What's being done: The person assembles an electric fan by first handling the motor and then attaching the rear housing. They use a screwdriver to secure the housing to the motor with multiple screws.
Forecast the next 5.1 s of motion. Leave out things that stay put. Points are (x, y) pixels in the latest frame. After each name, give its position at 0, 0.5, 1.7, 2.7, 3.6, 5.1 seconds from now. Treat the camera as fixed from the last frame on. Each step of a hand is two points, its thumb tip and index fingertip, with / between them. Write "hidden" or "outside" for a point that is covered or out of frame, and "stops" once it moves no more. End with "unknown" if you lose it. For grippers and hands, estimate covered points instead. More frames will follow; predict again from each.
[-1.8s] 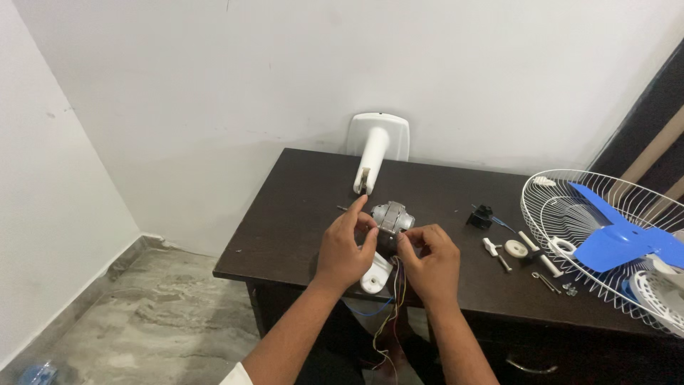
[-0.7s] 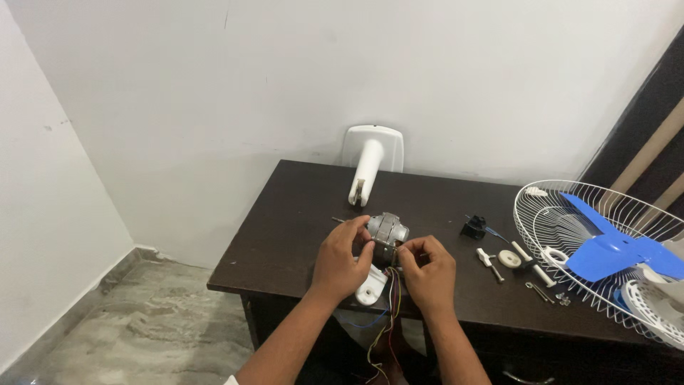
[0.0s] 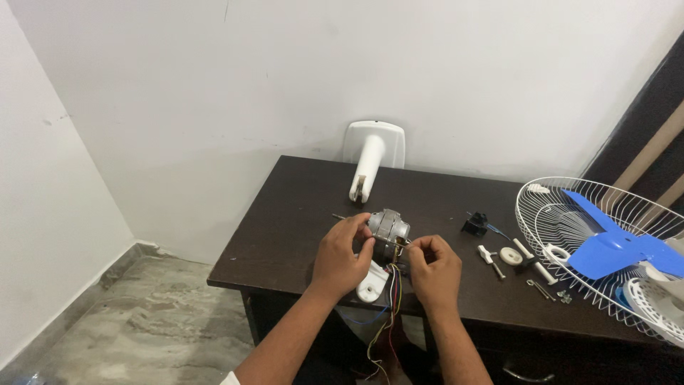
long metal screw: (406, 243) (438, 239) (547, 297) stops
left hand: (371, 242)/(369, 218) (370, 243)/(368, 222) (333, 233)/(317, 207) (339, 228)/(306, 176) (386, 255)/(362, 201) (396, 284)/(384, 252)
right hand: (415, 247)/(413, 250) (447, 241)/(446, 241) (549, 310)/(556, 306) (548, 300)/(550, 292) (560, 309)/(561, 295) (392, 269)/(393, 219)

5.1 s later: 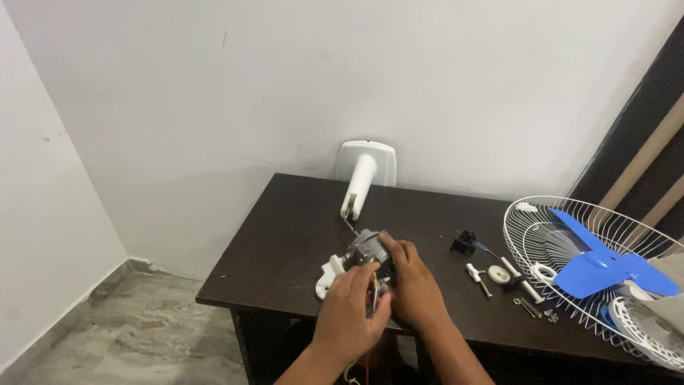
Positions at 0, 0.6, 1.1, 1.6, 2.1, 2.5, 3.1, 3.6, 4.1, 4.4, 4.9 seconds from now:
left hand: (387, 300)/(376, 268) (405, 352)/(388, 289) (404, 357)/(390, 291) (393, 340)/(386, 318) (369, 290)/(371, 270) (371, 237)/(367, 231) (371, 237)/(362, 244) stops
right hand: (384, 285)/(385, 236) (374, 279)/(386, 229) (397, 283)/(405, 229) (372, 281)/(393, 235) (378, 279)/(387, 234) (363, 278)/(394, 240) (367, 267)/(398, 230) (368, 268)/(401, 230) (366, 268)/(400, 229) (369, 269)/(400, 234) (370, 268)/(400, 235)

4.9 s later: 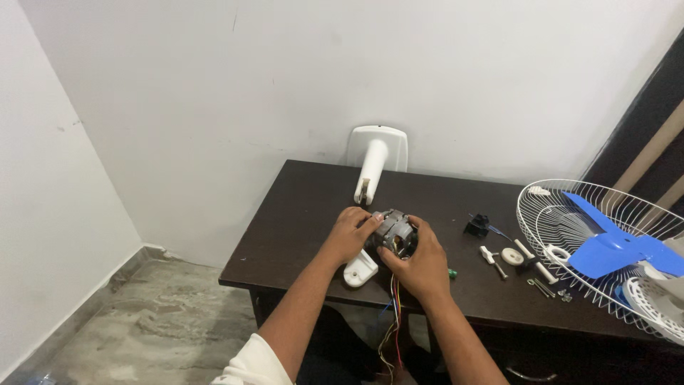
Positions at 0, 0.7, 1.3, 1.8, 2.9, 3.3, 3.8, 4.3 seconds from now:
left hand: (379, 218)/(372, 226) (381, 217)/(373, 227) (380, 217)/(373, 218) (381, 225)/(364, 214) (370, 219)/(353, 214) (351, 207)/(343, 228) (387, 237)/(373, 208) (385, 251)/(383, 215)
right hand: (381, 252)/(410, 219) (384, 255)/(413, 222) (387, 254)/(413, 222) (388, 253)/(414, 219) (389, 252)/(414, 213) (398, 254)/(415, 213) (404, 254)/(417, 214) (410, 250)/(411, 218)

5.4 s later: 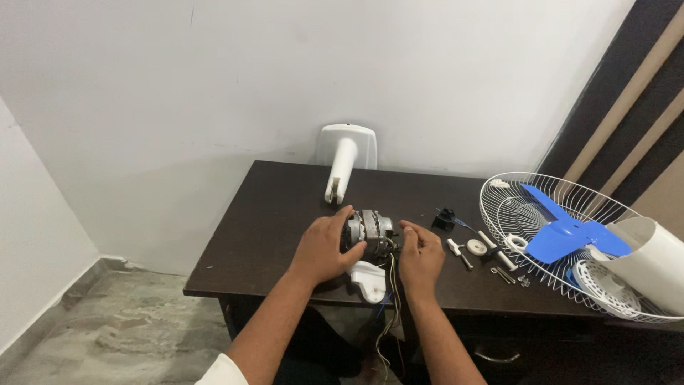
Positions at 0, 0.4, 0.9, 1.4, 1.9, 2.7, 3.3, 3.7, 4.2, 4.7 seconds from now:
green-handled screwdriver: hidden hidden hidden (426, 252) (414, 258) (410, 258) (418, 254) (417, 254) (418, 257) (428, 253)
left hand: (360, 247)/(347, 209) (358, 246)/(347, 210) (356, 244)/(347, 207) (356, 245)/(346, 209) (357, 246)/(346, 210) (362, 251)/(355, 213) stops
right hand: (411, 230)/(404, 225) (414, 246)/(409, 232) (401, 259)/(408, 255) (421, 252)/(424, 250) (414, 256)/(410, 252) (406, 258)/(403, 251) (417, 254)/(413, 243) (415, 256)/(408, 246) (412, 258)/(404, 249) (421, 255)/(415, 241)

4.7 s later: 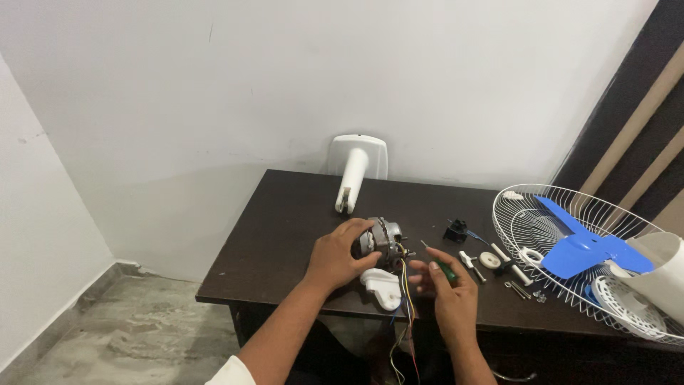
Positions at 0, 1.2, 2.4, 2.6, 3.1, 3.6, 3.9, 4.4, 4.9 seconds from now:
gray metal fan motor with white bracket and wires: (377, 241) (393, 217) (393, 217) (393, 217) (393, 217) (393, 217) (393, 217) (395, 202) (411, 188)
green-handled screwdriver: (440, 264) (437, 249) (421, 257) (421, 257) (425, 266) (423, 258) (420, 254) (384, 214) (391, 215)
white fan base with neck and black bottom plate: (357, 161) (357, 161) (349, 159) (350, 157) (338, 160) (320, 139) (295, 160) (290, 176) (344, 210)
left hand: (377, 258)/(371, 223) (353, 205)/(338, 184) (340, 203)/(318, 185) (346, 199)/(324, 184) (333, 192)/(316, 190) (299, 180)/(298, 192) (251, 223)/(257, 229) (227, 248)/(236, 251) (246, 257)/(255, 247)
right hand: (433, 265)/(427, 251) (428, 270)/(423, 257) (406, 278)/(410, 259) (406, 278)/(411, 259) (417, 274)/(413, 261) (407, 272)/(410, 257) (399, 276)/(407, 254) (378, 244)/(375, 218) (381, 216)/(388, 197)

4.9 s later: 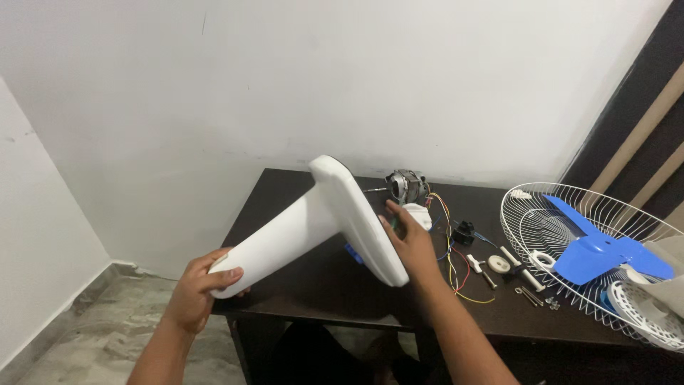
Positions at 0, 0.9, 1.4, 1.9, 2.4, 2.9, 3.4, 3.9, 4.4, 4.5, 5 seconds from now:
green-handled screwdriver: (393, 221) (412, 253) (420, 241) (372, 280) (368, 280) (368, 283) (368, 280) (367, 279) (367, 278) (371, 280) (365, 273)
white fan base with neck and black bottom plate: (342, 219) (363, 217) (365, 210) (358, 203) (361, 205) (362, 207) (362, 202) (365, 203) (359, 202) (357, 201) (348, 198)
left hand: (237, 269)/(248, 256) (325, 220)/(343, 222) (354, 233)/(354, 231) (351, 229)/(351, 226) (352, 234)/(350, 229) (351, 233)/(351, 227) (352, 233)/(351, 228) (354, 234)/(351, 228) (350, 231)/(346, 228) (349, 230)/(346, 228) (343, 231)/(340, 226)
right hand: (382, 223)/(390, 202) (380, 247)/(415, 235) (413, 256)/(414, 239) (378, 282)/(375, 283) (377, 278)/(368, 282) (378, 278)/(367, 283) (379, 275)/(369, 282) (374, 276)/(369, 281) (362, 281)/(365, 272) (361, 282)/(364, 272) (360, 276)/(366, 275)

